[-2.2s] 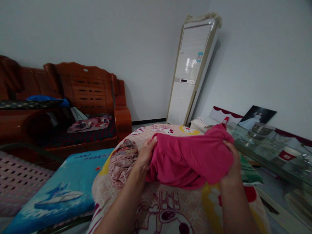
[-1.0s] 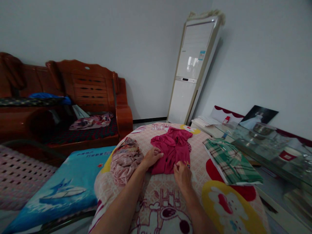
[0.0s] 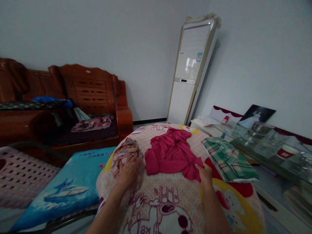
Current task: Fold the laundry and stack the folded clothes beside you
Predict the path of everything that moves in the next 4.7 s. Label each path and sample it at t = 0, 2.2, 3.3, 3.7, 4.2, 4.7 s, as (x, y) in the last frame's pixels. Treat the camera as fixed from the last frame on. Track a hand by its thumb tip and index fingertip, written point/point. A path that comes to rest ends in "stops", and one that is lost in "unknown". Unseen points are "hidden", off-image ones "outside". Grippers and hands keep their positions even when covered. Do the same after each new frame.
magenta shirt: (172, 154) (174, 155) (175, 154) (175, 155) (176, 161) (176, 172)
pale pink floral garment: (126, 159) (115, 164) stops
left hand: (132, 171)/(141, 161) (151, 161)/(149, 166) (146, 159)/(145, 163) (143, 155)/(143, 154) (131, 156)/(135, 152) unknown
right hand: (196, 163)/(196, 162) (199, 175)/(202, 179) (203, 163)/(206, 161) (205, 162)/(209, 159) (225, 166)/(227, 167) (230, 185)/(229, 183)

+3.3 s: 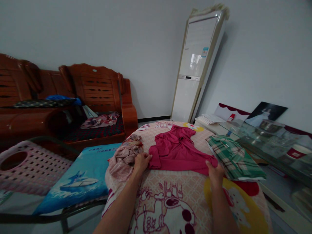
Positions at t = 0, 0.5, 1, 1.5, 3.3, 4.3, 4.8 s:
magenta shirt: (178, 151) (178, 152) (180, 158) (180, 168) (181, 166) (181, 165) (174, 166)
left hand: (150, 155)/(150, 158) (147, 152)/(147, 151) (136, 151)/(140, 148) unknown
right hand: (207, 161)/(210, 159) (209, 160)/(213, 157) (229, 164)/(232, 165) (235, 183)/(234, 181) (149, 198)/(152, 188) (144, 196)/(142, 195) (136, 202)/(133, 200)

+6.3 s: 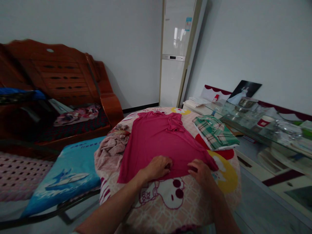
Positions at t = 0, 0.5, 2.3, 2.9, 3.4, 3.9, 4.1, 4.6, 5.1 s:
magenta shirt: (158, 144) (162, 144) (164, 148) (166, 147) (172, 145) (170, 144) (169, 145) (166, 148) (160, 147)
left hand: (169, 172)/(171, 170) (168, 167)/(170, 169) (155, 128)/(156, 127) (155, 119)/(155, 116) (157, 118)/(157, 116) (149, 112)/(151, 112) (150, 115)/(151, 113) (167, 130)/(167, 125) (195, 167)/(197, 167)

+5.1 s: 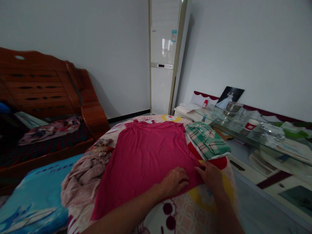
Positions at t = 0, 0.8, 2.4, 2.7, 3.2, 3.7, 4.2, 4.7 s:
left hand: (189, 184)/(191, 183) (184, 178)/(185, 181) (190, 191)/(194, 183) (189, 191)/(193, 183) (191, 194)/(194, 184) (191, 198)/(198, 194) (189, 186)/(196, 183) (175, 171)/(180, 166)
right hand: (198, 166)/(200, 166) (211, 162)/(209, 162) (177, 130)/(179, 131) (180, 132)/(181, 132) (179, 130)/(179, 130) (177, 137)/(177, 133) (186, 149)/(182, 145) (206, 163)/(208, 165)

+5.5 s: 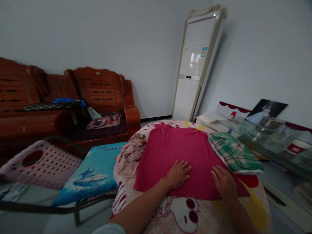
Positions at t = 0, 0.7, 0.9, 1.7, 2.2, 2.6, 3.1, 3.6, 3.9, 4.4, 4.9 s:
left hand: (190, 178)/(192, 168) (142, 156)/(141, 155) (142, 159)/(139, 157) (150, 169)/(150, 160) (153, 170)/(150, 168) (140, 165)/(138, 164) (134, 166)/(133, 170) (132, 166)/(132, 170) (134, 167)/(134, 171) (133, 167)/(134, 172) (141, 167)/(139, 168)
right hand: (215, 173)/(214, 169) (212, 173)/(215, 167) (212, 173)/(215, 167) (165, 197)/(165, 191) (165, 192)/(166, 197) (165, 192)/(167, 198) (165, 192)/(166, 197) (170, 187)/(169, 194) (175, 191)/(172, 196) (180, 190)/(176, 194) (180, 191)/(175, 194)

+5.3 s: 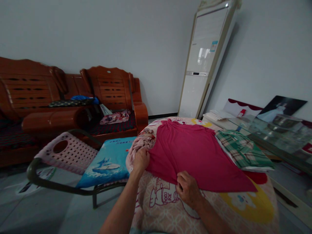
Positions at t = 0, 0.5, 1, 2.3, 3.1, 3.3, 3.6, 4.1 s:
magenta shirt: (189, 155) (188, 155) (188, 153) (186, 154) (185, 154) (185, 155) (184, 156) (184, 158)
left hand: (146, 152)/(147, 154) (139, 157)/(140, 159) (156, 174)/(159, 174) (163, 153)/(166, 155) (153, 148)/(157, 143) (153, 147)/(157, 144) (155, 148)/(159, 144) (156, 151)/(159, 145)
right hand: (181, 184)/(177, 186) (186, 176)/(182, 178) (194, 177)/(193, 179) (195, 163)/(192, 162) (179, 153)/(178, 148) (196, 148)/(197, 145) (187, 144)/(189, 140) (192, 138)/(195, 136)

